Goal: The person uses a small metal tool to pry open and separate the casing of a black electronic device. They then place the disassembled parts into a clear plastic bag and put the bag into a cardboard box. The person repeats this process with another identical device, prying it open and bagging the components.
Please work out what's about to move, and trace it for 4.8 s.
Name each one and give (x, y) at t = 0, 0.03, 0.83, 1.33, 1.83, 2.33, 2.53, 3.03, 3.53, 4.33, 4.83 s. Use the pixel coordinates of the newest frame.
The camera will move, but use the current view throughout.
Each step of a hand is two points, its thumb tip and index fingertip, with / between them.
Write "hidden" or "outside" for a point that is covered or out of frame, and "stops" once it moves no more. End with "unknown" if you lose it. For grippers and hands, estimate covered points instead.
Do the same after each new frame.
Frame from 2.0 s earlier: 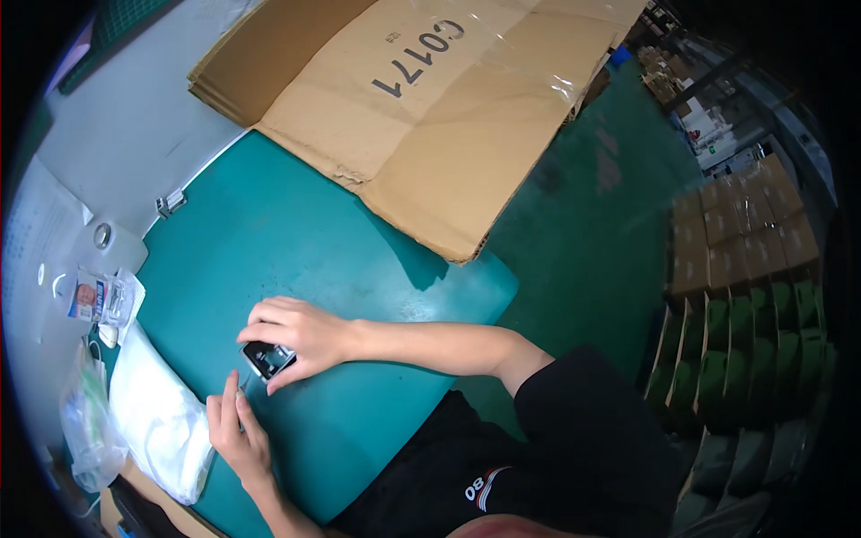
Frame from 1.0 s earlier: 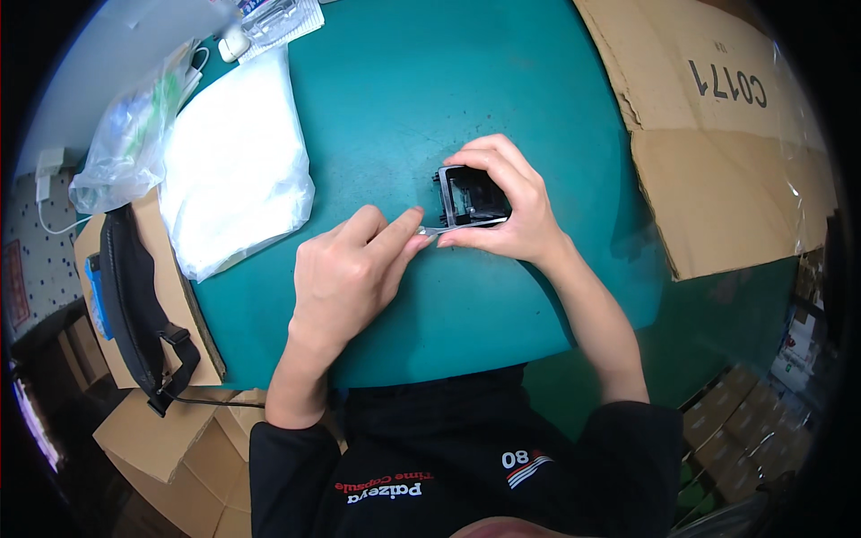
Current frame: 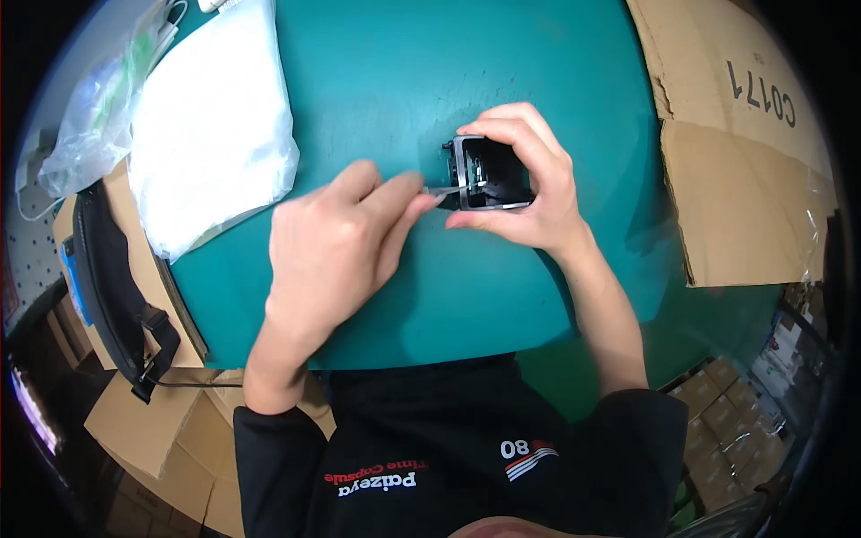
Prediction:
black plastic housing: (490, 172) (490, 170) (489, 169) (489, 165) (489, 165) (489, 165) (489, 165) (490, 164) (481, 214) (520, 215) (538, 218)
small metal knife with red handle: (441, 192) (441, 189) (442, 205) (433, 147) (435, 153) (427, 152) (427, 148) (428, 137) (436, 145) (444, 204) (452, 215)
left hand: (416, 204)/(413, 186) (417, 200)/(414, 181) (419, 207)/(413, 195) (406, 153)/(401, 145) (421, 160)/(403, 152) (403, 159)/(401, 148) (408, 152)/(399, 144) (408, 140)/(397, 131) (420, 168)/(425, 143) (420, 212)/(435, 186) (426, 222)/(434, 203)
right hand: (444, 220)/(467, 135) (445, 219)/(468, 134) (443, 213)/(466, 133) (441, 212)/(487, 129) (444, 210)/(484, 131) (444, 210)/(484, 131) (443, 210)/(483, 131) (445, 209)/(486, 131) (500, 254)/(473, 148) (617, 261)/(499, 131) (635, 282)/(530, 131)

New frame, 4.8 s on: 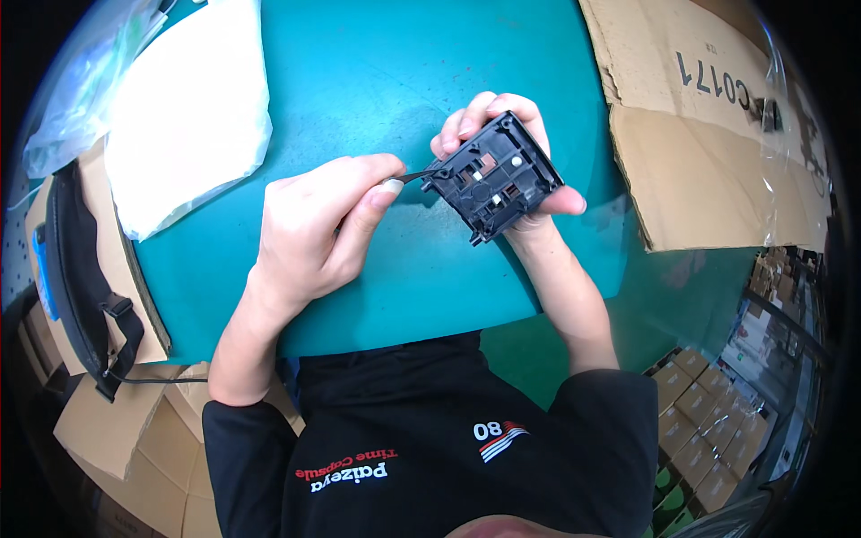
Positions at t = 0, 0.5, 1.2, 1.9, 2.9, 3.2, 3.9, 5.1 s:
black plastic housing: (492, 178) (460, 174) (451, 179) (473, 143) (453, 160) (452, 161) (451, 178) (448, 208)
small metal knife with red handle: (412, 176) (410, 174) (406, 186) (419, 176) (421, 186) (423, 187) (334, 245) (374, 255)
left hand: (388, 181)/(395, 168) (380, 184)/(387, 172) (386, 197)/(381, 189) (397, 181)/(406, 144) (404, 188)/(398, 164) (407, 189)/(399, 163) (427, 256)/(382, 141) (400, 253)/(412, 187)
right hand: (590, 231)/(482, 103) (442, 254)/(464, 142) (426, 246)/(431, 157) (544, 91)/(444, 94) (505, 97)/(419, 114) (501, 100)/(417, 112) (436, 226)/(489, 98) (436, 225)/(468, 146)

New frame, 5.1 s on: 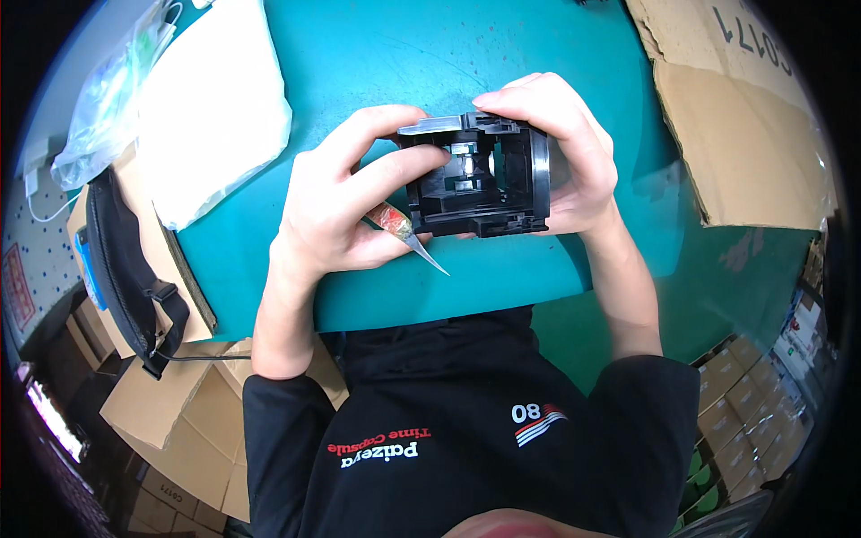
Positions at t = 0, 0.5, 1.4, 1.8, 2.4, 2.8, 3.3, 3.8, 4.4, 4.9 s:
black plastic housing: (474, 175) (480, 178) (502, 133) (492, 160) (476, 160) (340, 31) (324, 21) stops
black plastic housing: outside outside outside outside outside outside (508, 24) (480, 77) (479, 104) (479, 104)
small metal knife with red handle: (401, 229) (383, 250) (285, 204) (354, 224) (399, 233) (320, 99) (324, 96) (401, 109) (424, 145) (425, 143)
left hand: (430, 225)/(436, 155) (436, 232)/(425, 169) (357, 147)/(327, 132) (430, 250)/(394, 139) (436, 198)/(432, 159) (324, 74)/(317, 55) (313, 60)/(310, 34) (410, 120)/(402, 80) (409, 154)/(407, 130) (412, 153)/(401, 146)
right hand: (464, 194)/(481, 104) (470, 194)/(490, 108) (482, 206)/(548, 57) (474, 204)/(513, 87) (465, 199)/(499, 84) outside (513, 58)/outside (458, 129)/(463, 39) (442, 153)/(454, 71) (441, 152)/(454, 74)

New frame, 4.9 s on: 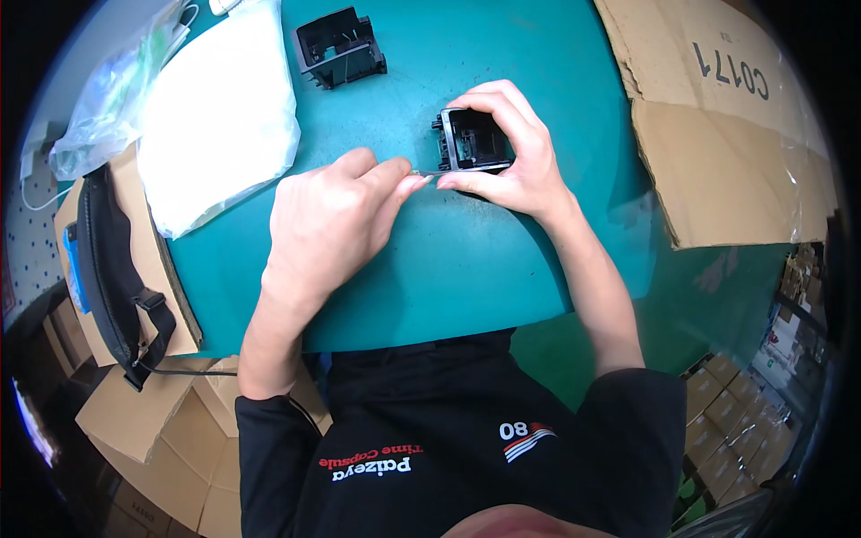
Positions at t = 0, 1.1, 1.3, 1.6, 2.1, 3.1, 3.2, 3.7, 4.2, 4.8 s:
black plastic housing: (474, 140) (470, 134) (470, 136) (468, 135) (471, 136) (473, 137) (472, 137) (466, 160) (461, 175) (460, 180)
small metal knife with red handle: (422, 174) (435, 169) (431, 177) (432, 166) (424, 154) (409, 111) (403, 104) (430, 119) (442, 147) (436, 158)
left hand: (410, 182)/(400, 175) (422, 179)/(401, 181) (424, 184)/(400, 189) (423, 175)/(400, 178) (409, 161)/(401, 156) (397, 120)/(378, 120) (393, 114)/(377, 113) (406, 141)/(422, 111) (421, 163)/(440, 131) (409, 173)/(430, 136)
right hand: (436, 183)/(453, 110) (435, 187)/(450, 112) (438, 186)/(454, 111) (437, 186)/(453, 111) (438, 188)/(456, 109) (436, 187)/(470, 112) (435, 186)/(468, 110) (527, 193)/(476, 98) (533, 206)/(457, 115) (544, 237)/(462, 116)

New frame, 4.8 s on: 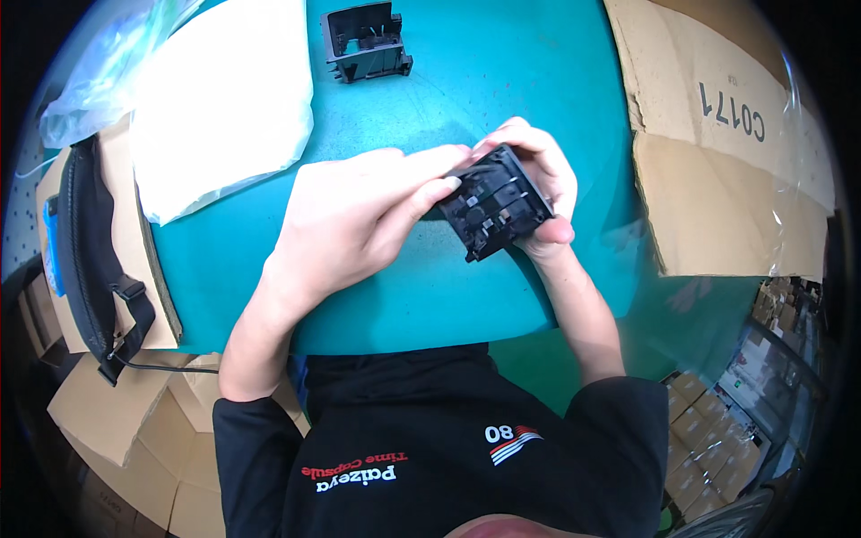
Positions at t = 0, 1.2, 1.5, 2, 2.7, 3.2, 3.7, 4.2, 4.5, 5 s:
black plastic housing: (495, 203) (487, 201) (489, 199) (524, 151) (495, 167) (489, 171) (518, 139) (502, 203) (494, 210) (494, 212)
small metal knife with red handle: (457, 172) (454, 203) (451, 205) (448, 174) (465, 190) (466, 195) (415, 193) (379, 219) (416, 260) (405, 250)
left hand: (427, 183)/(454, 148) (429, 212)/(428, 204) (418, 213)/(419, 198) (427, 182)/(440, 143) (438, 194)/(442, 162) (445, 194)/(441, 168) (447, 208)/(427, 140) (443, 239)/(426, 132) (429, 230)/(453, 198) (431, 239)/(452, 189)
right hand: (558, 262)/(485, 132) (472, 285)/(501, 158) (458, 266)/(478, 166) (609, 129)/(514, 95) (552, 123)/(473, 129) (544, 129)/(458, 126) (477, 174)/(527, 88) (475, 234)/(520, 136) (469, 230)/(511, 150) (469, 227)/(509, 153)

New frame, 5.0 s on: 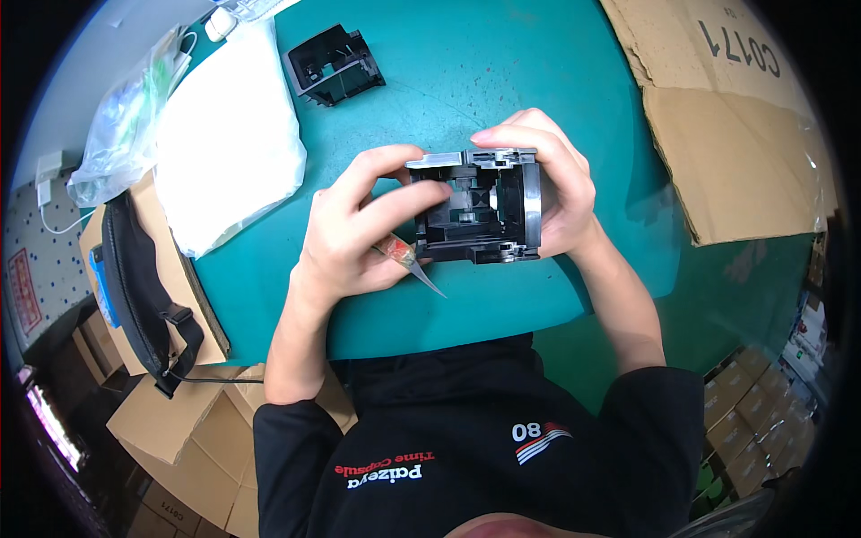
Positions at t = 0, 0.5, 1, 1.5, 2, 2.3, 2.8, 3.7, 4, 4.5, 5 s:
black plastic housing: (475, 206) (475, 209) (435, 170) (391, 111) (354, 77) stops
small metal knife with red handle: (402, 256) (407, 268) (373, 244) (389, 200) (345, 234) stops
left hand: (432, 240)/(441, 188) (439, 245)/(438, 192) (426, 215)/(392, 177) (381, 210)/(369, 193) (258, 137)/(254, 132) (272, 135)/(262, 134) (268, 132)/(265, 135) (229, 151)/(221, 144) (222, 153)/(217, 148) (222, 178)/(218, 160) (265, 131)/(272, 128)
right hand: (463, 223)/(478, 142) (462, 226)/(480, 145) (458, 196)/(482, 88) (421, 134)/(416, 67) (436, 63)/(441, 28) (445, 70)/(441, 51) (438, 77)/(432, 64) (398, 215)/(414, 202) (540, 321)/(540, 321) (491, 299)/(495, 301) (525, 367)/(531, 364)

